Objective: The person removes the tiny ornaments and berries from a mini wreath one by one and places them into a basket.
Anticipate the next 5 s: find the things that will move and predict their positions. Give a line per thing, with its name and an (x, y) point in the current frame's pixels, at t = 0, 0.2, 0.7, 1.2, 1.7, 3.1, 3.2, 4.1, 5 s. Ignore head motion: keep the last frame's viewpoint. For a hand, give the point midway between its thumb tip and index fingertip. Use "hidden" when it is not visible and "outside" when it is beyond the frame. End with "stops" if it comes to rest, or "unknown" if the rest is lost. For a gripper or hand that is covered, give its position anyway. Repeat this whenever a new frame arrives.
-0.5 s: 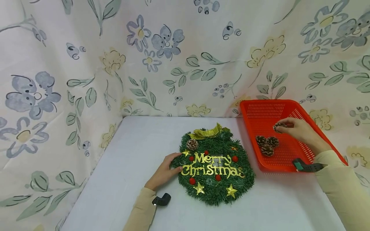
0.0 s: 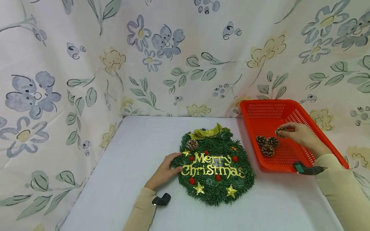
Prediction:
small frosted pine cone: (281, 133) (282, 134) (283, 135) (283, 135) (275, 130) (266, 132) stops
right hand: (279, 132) (281, 133) (282, 133) (281, 134) (273, 129) (264, 130) (264, 130) (263, 119) (234, 106)

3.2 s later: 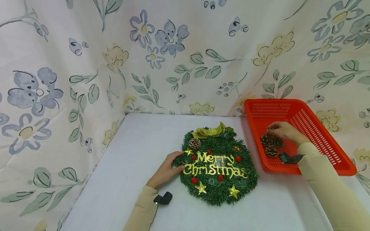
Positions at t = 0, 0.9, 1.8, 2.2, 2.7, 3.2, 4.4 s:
right hand: (268, 130) (268, 119) (239, 105) (224, 104) (208, 107) (201, 112) (192, 132)

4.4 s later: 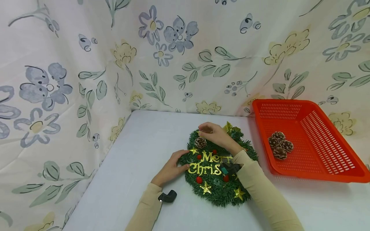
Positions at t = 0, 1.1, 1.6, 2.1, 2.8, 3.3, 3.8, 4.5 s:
small frosted pine cone: (200, 142) (202, 140) (202, 141) (202, 142) (202, 141) (204, 136) (205, 132) (217, 126)
right hand: (198, 131) (196, 141) (195, 141) (197, 142) (197, 140) (200, 135) (204, 131) (215, 125)

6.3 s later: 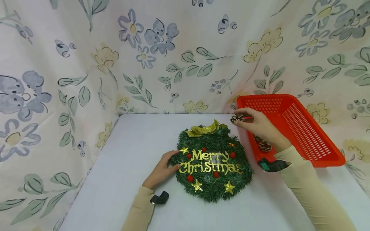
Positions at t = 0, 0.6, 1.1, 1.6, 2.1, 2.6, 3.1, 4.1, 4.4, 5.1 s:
small frosted pine cone: (237, 119) (254, 116) (261, 116) (265, 116) (268, 119) (268, 120) (266, 125) (265, 131) stops
right hand: (234, 117) (251, 115) (258, 114) (262, 114) (266, 117) (266, 118) (266, 120) (260, 115) (256, 114) (242, 121)

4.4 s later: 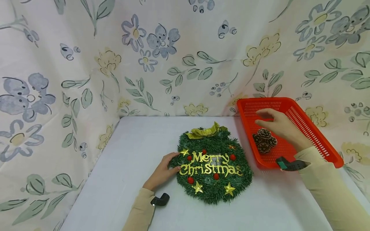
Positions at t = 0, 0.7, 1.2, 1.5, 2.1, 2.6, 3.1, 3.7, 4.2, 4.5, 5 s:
right hand: (256, 117) (242, 123) (229, 132) (225, 136) (219, 146) (218, 153) (217, 159) (215, 167) (215, 172) (215, 174) (216, 175)

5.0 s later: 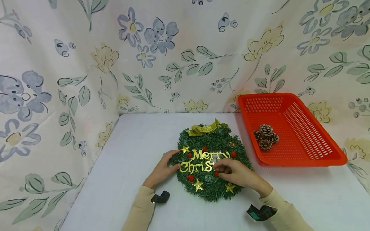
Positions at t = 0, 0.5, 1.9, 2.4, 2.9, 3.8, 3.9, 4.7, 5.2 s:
small red berry: (217, 174) (218, 174) (216, 170) (212, 167) (209, 163) (211, 156) (212, 155) (223, 147) (229, 143)
right hand: (216, 173) (217, 176) (214, 174) (210, 168) (208, 164) (209, 157) (210, 156) (221, 148) (228, 144)

